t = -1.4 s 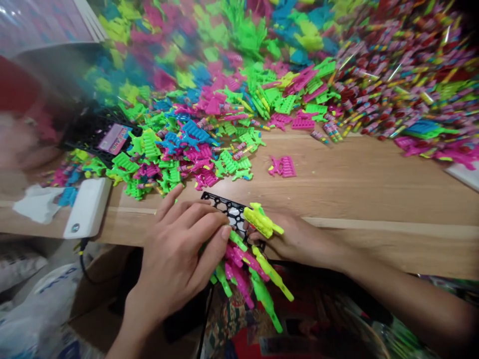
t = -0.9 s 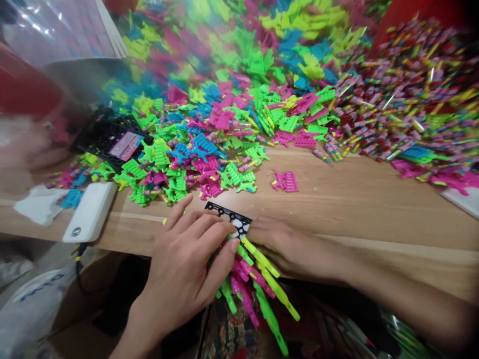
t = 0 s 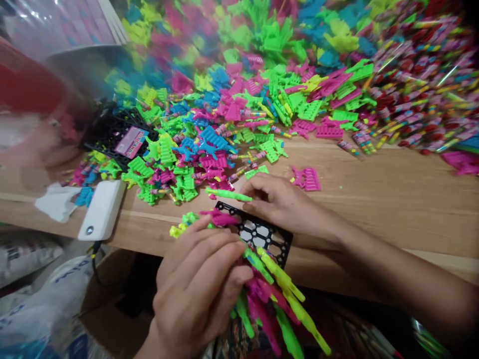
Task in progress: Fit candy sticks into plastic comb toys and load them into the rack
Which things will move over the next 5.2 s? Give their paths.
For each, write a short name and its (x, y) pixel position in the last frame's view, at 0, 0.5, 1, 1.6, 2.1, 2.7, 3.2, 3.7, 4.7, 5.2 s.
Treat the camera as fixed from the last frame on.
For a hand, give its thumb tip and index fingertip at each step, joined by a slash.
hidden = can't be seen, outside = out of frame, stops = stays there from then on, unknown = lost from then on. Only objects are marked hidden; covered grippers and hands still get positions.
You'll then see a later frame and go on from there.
black perforated rack: (254, 235) (240, 238) (241, 238) (234, 240) (228, 242) (224, 232) (241, 244) (230, 250) (232, 248) (224, 230)
yellow comb toy: (280, 274) (272, 272) (274, 276) (265, 277) (264, 285) (262, 286) (267, 280) (255, 284) (255, 283) (265, 288)
green comb toy: (228, 195) (205, 237) hidden hidden hidden hidden hidden hidden hidden hidden
pink comb toy: hidden (212, 194) (205, 190) hidden (162, 259) (172, 267) (176, 262) (150, 254) (162, 266) (199, 277)
left hand: (237, 263)/(249, 254) (189, 260)/(196, 236) (200, 242)/(212, 224) (203, 238)/(214, 224) (202, 238)/(212, 227) (204, 238)/(212, 228) (205, 240)/(216, 225) (205, 235)/(213, 224) (205, 238)/(215, 227) (221, 249)/(225, 235)
right hand: (245, 202)/(245, 203) (254, 178)/(249, 167) (213, 201)/(206, 204) (223, 218)/(213, 203) unknown

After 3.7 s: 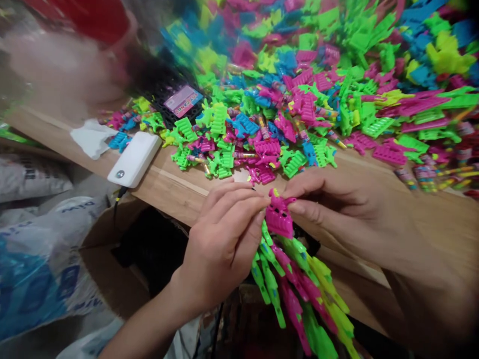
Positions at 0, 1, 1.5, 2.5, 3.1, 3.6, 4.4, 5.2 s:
black perforated rack: (293, 239) (294, 238) (283, 217) (281, 204) (278, 204) (272, 208) stops
yellow comb toy: (328, 283) (326, 282) (331, 290) (335, 268) (331, 258) (321, 276) (320, 275) (326, 275)
pink comb toy: (279, 214) (275, 233) (310, 258) (300, 227) (294, 231) (287, 238) (284, 238) (288, 233)
left hand: (262, 215)/(276, 208) (260, 218)/(276, 210) (275, 235)/(284, 222) (279, 231)/(290, 230) (292, 235)/(287, 239) (264, 252)/(272, 244) (285, 274)/(282, 257) (286, 274)/(290, 252)
right hand: (288, 207)/(281, 201) (290, 232)/(272, 246) (298, 237)/(284, 259) (276, 232)/(259, 220) (276, 230)/(266, 239) (272, 241)/(266, 247) (269, 239)/(260, 242) (270, 237)/(253, 230)

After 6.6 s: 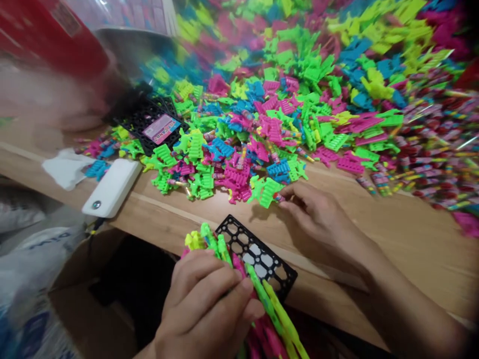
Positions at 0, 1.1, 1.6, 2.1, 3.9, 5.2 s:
black perforated rack: (253, 259) hidden hidden (255, 262) (262, 265) (268, 267)
yellow comb toy: (278, 307) hidden hidden (270, 300) (284, 315) (289, 323)
green comb toy: (265, 190) (230, 208) (240, 202) (221, 230) (228, 230) (231, 231)
pink comb toy: (237, 177) (237, 177) (237, 177) (237, 177) (233, 251) (242, 249)
blue comb toy: (279, 171) (279, 171) (279, 171) (279, 171) (279, 171) (276, 219)
right hand: (280, 202)/(276, 201) (234, 223)/(228, 228) (234, 221)/(230, 224) (229, 226)/(226, 233) (238, 240)/(234, 242) (297, 209)/(295, 215)

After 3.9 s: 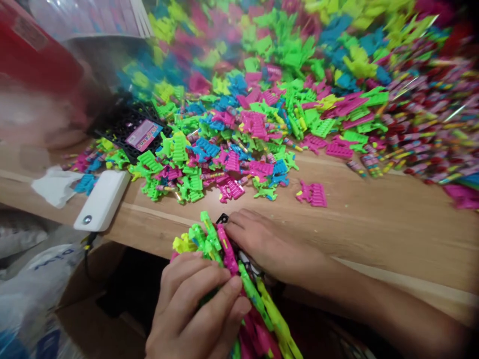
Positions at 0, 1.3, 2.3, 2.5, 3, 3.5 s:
black perforated rack: (251, 261) (256, 263) (233, 238) (234, 246) (254, 260) (254, 254)
yellow comb toy: (272, 309) (277, 317) (275, 316) (278, 328) (276, 311) (265, 299)
green comb toy: (210, 231) (212, 230) (211, 231) (211, 236) (213, 225) (213, 214)
pink comb toy: (227, 249) (228, 249) (228, 248) (228, 255) (229, 243) (227, 231)
blue comb toy: (279, 173) (267, 214) (246, 258) (245, 261) (245, 260) (241, 249)
left hand: (230, 289)/(240, 284) (231, 289)/(241, 286) (234, 292)/(239, 283) (219, 302)/(220, 290) (201, 272)/(184, 247) (202, 259)/(202, 256)
right hand: (230, 238)/(227, 240) (286, 201)/(285, 207) (243, 249)/(235, 253) (240, 256)/(228, 256) (288, 188)/(278, 187) (275, 194)/(272, 198)

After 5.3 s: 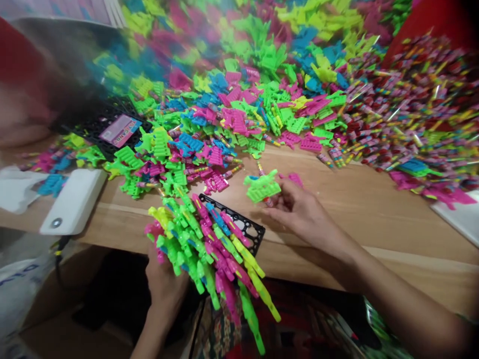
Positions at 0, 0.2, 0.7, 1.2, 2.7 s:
black perforated rack: (232, 227) (227, 224) (222, 219) (231, 219) (222, 218)
yellow comb toy: (247, 255) (244, 258) (249, 259) (249, 248) (235, 247)
blue comb toy: (220, 222) (217, 223) (220, 223) (225, 218) (203, 213)
pink comb toy: (234, 230) (233, 231) (236, 233) (240, 228) (220, 223)
green comb toy: (263, 186) (277, 209) (260, 221) (257, 236) (245, 236)
green comb toy: (247, 182) (247, 182) (247, 182) (247, 182) (269, 254)
left hand: (184, 252)/(175, 251) (180, 254)/(173, 257) (183, 251)/(173, 263) (187, 245)/(185, 237) (179, 252)/(171, 265)
right hand: (261, 210)/(263, 197) (250, 230)/(253, 228) (249, 231)/(245, 238) (252, 209)/(242, 218) (255, 254)/(247, 252)

